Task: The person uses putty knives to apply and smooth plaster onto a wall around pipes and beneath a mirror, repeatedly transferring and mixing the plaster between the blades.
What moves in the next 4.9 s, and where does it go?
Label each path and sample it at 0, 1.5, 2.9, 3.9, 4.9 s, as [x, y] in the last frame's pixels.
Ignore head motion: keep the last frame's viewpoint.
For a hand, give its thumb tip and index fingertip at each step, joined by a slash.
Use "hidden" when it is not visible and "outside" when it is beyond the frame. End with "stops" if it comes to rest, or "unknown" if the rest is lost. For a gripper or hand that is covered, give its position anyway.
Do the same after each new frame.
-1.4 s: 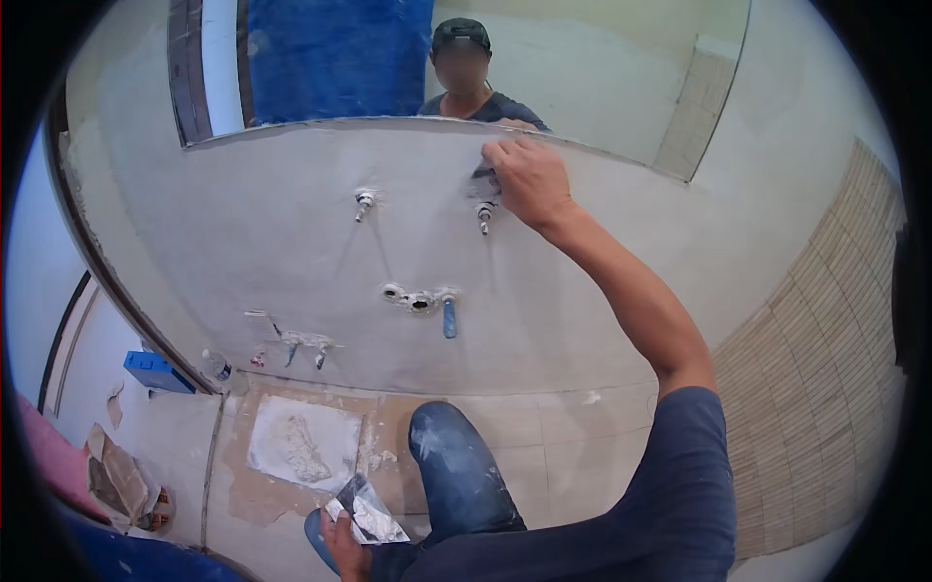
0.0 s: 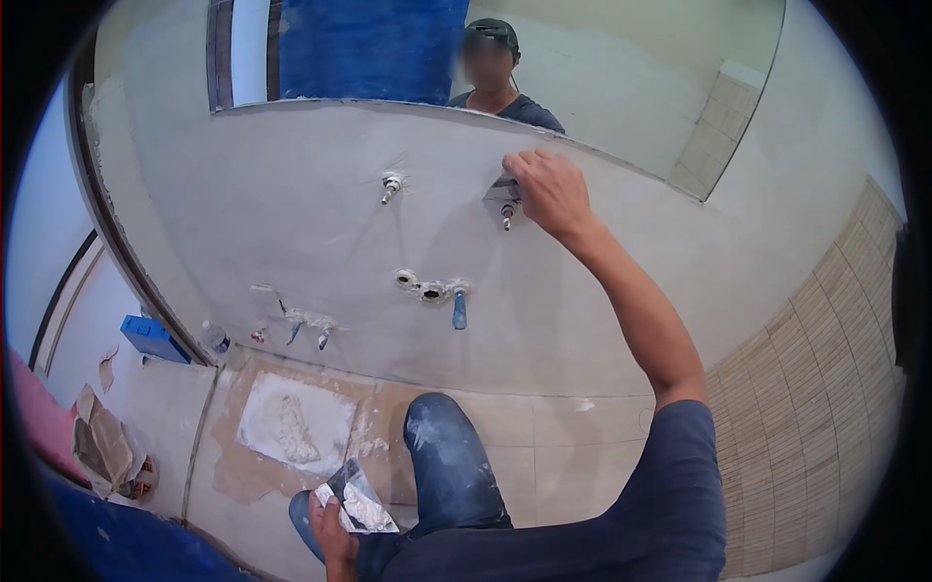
metal putty knife with white handle: [502, 189] [519, 170] [566, 146] [524, 163] [555, 198]
right hand: [526, 180]/[514, 169] [525, 170]/[525, 149] [568, 148]/[590, 132] [536, 165]/[551, 145] [559, 189]/[579, 185]

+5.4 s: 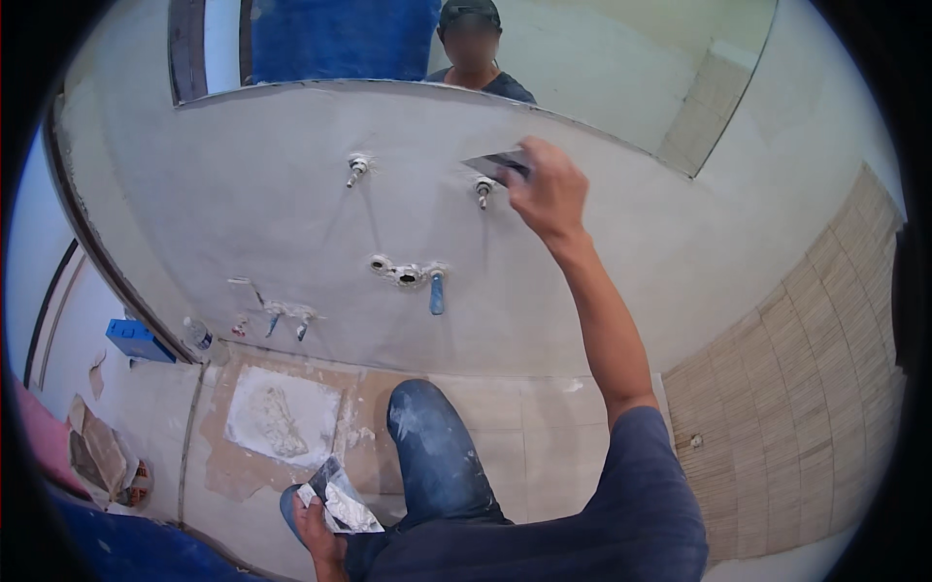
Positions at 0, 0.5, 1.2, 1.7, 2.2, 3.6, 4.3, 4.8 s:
metal putty knife with white handle: [499, 164] [493, 161] [563, 173] [488, 157] [497, 162] [386, 398] [340, 461] [321, 439]
metal putty knife loaded with plaster: [341, 499] [335, 501] [332, 502] [338, 498] [341, 498] [372, 450] [285, 453] [307, 464]
left hand: [316, 495]/[312, 478] [311, 497]/[308, 480] [309, 499]/[306, 482] [312, 495]/[309, 479] [315, 493]/[313, 480] [337, 443]/[338, 422] [262, 467]/[260, 454] [268, 447]/[275, 444]
right hand: [510, 164]/[526, 142] [503, 163]/[516, 141] [559, 164]/[582, 167] [502, 157]/[516, 137] [505, 162]/[518, 140] [386, 410]/[371, 392] [344, 467]/[326, 444] [344, 438]/[321, 425]

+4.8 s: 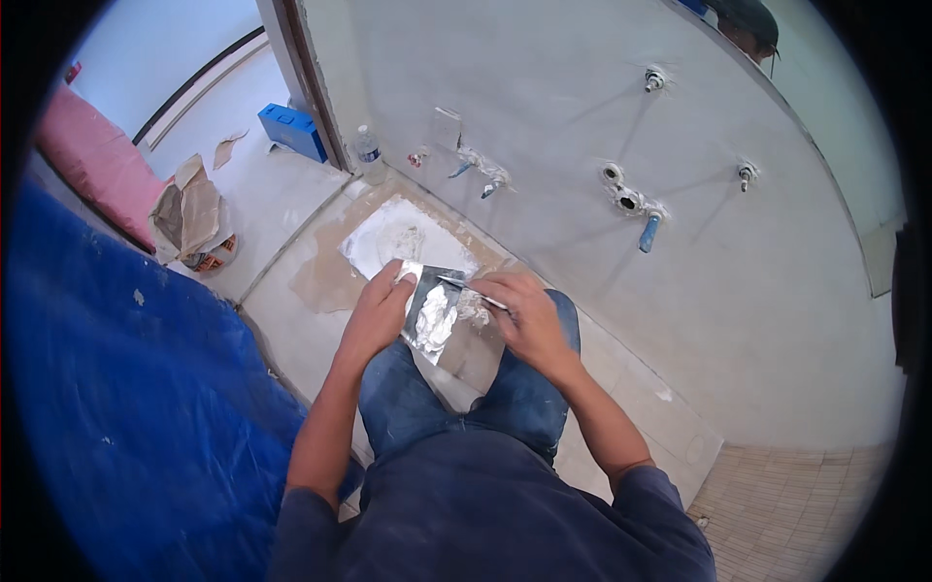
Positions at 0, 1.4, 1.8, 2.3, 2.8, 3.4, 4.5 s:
metal putty knife with white handle: [469, 294] [443, 318] [436, 306] [487, 303] [480, 341] [505, 306] [506, 231]
metal putty knife loaded with plaster: [433, 310] [378, 301] [400, 299] [434, 337] [445, 343] [423, 315] [427, 239]
left hand: [407, 272]/[410, 274] [348, 306]/[357, 290] [367, 306]/[371, 295] [402, 315]/[415, 299] [418, 320]/[430, 308] [404, 289]/[421, 279] [398, 229]/[401, 221]
right hand: [492, 306]/[479, 281] [461, 332]/[450, 304] [449, 328]/[440, 298] [501, 273]/[489, 281] [473, 310]/[471, 302] [526, 298]/[513, 283] [507, 260]/[489, 226]

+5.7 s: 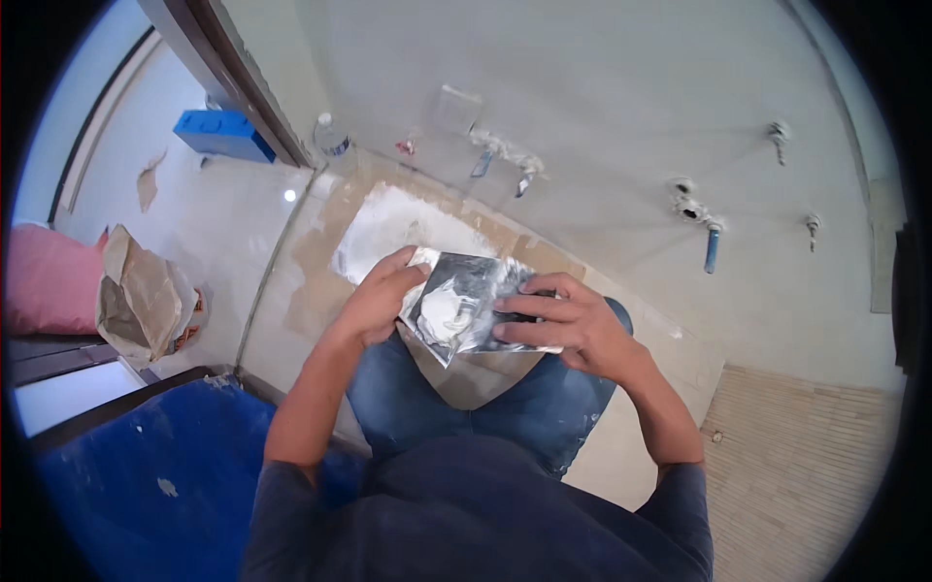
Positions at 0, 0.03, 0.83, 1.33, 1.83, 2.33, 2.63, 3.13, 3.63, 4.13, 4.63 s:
metal putty knife with white handle: [504, 303] [496, 302] [478, 323] [731, 248] [789, 225] [785, 194] [766, 162] [800, 187] [780, 193] [745, 167] [801, 169]
metal putty knife loaded with plaster: [446, 304] [441, 304] [383, 310] [391, 345] [392, 348] [431, 344] [445, 348] [451, 358] stops
left hand: [425, 262]/[434, 248] [420, 261]/[430, 249] [359, 291]/[372, 276] [368, 333]/[384, 314] [380, 332]/[395, 318] [417, 322]/[427, 304] [431, 328]/[441, 310] [436, 340]/[446, 314] stops
right hand: [554, 340]/[511, 331] [540, 336]/[496, 328] [513, 329]/[487, 315] [726, 269]/[722, 245] [781, 229]/[797, 222] [766, 193]/[795, 196] [750, 182]/[786, 178] [781, 179]/[803, 191] [756, 197]/[790, 205] [732, 188]/[767, 171] [771, 167]/[807, 184]

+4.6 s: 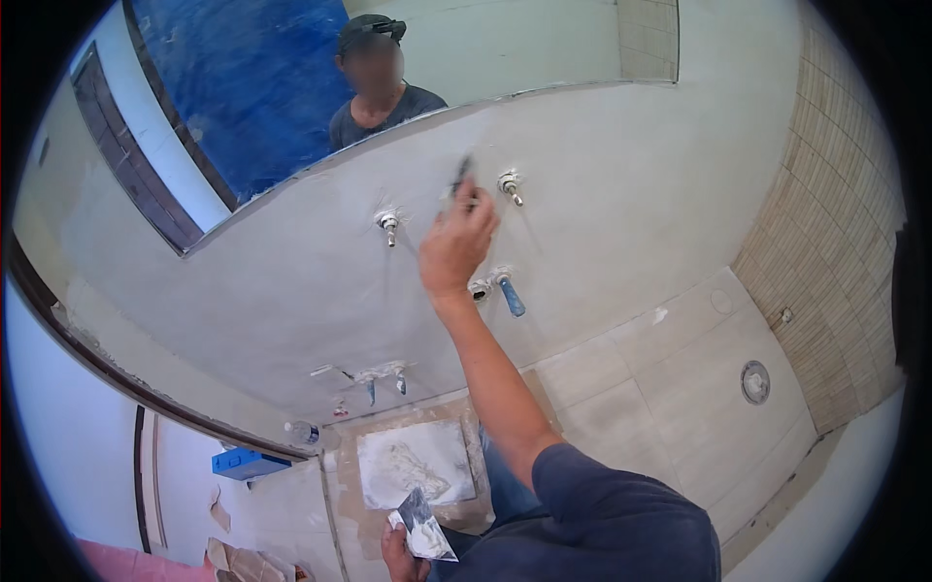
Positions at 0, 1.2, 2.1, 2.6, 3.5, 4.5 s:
metal putty knife with white handle: [460, 180] [480, 181] [405, 234] [462, 168] [482, 169] [419, 511]
metal putty knife loaded with plaster: [422, 528] [423, 527] [415, 553] [420, 569] outside [377, 520]
left hand: [398, 521]/[401, 504] [401, 520]/[402, 501] [397, 545]/[404, 531] [420, 572]/[426, 562] outside [367, 528]/[366, 516]
right hand: [448, 217]/[476, 179] [457, 203]/[482, 172] [449, 244]/[416, 209] [500, 171]/[456, 150] [511, 145]/[480, 125] [432, 498]/[389, 501]

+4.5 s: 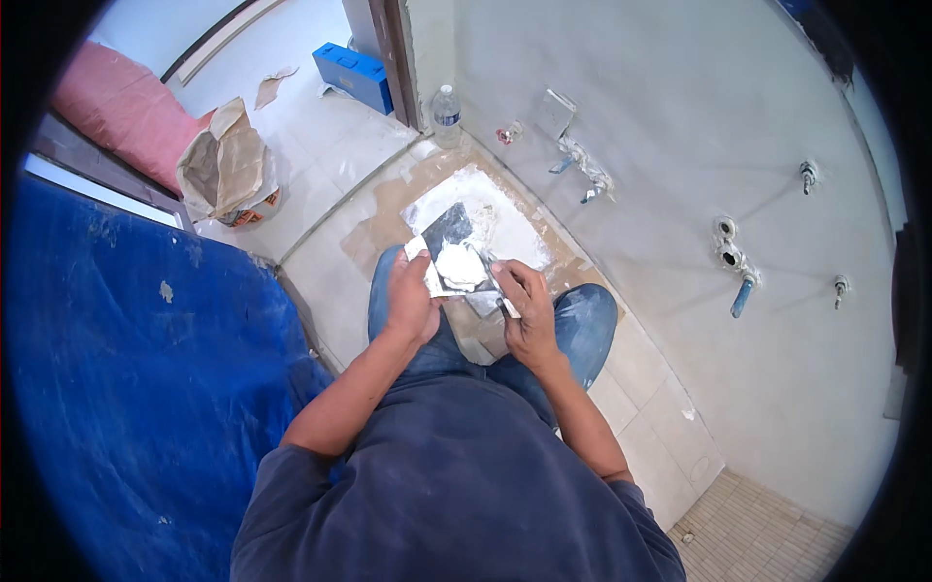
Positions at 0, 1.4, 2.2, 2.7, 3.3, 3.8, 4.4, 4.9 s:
metal putty knife with white handle: [491, 297] [522, 271] stops
metal putty knife loaded with plaster: [451, 256] [491, 298] stops
left hand: [425, 247]/[436, 235] [371, 316]/[369, 315] [323, 414]/[320, 420] [348, 392]/[348, 389] [349, 383]/[346, 386] [343, 385]/[342, 385] [345, 383]/[343, 385] [552, 321]/[560, 290]
right hand: [513, 301]/[497, 262] [589, 287]/[595, 274] [594, 287]/[598, 278] [591, 287]/[594, 279] stops

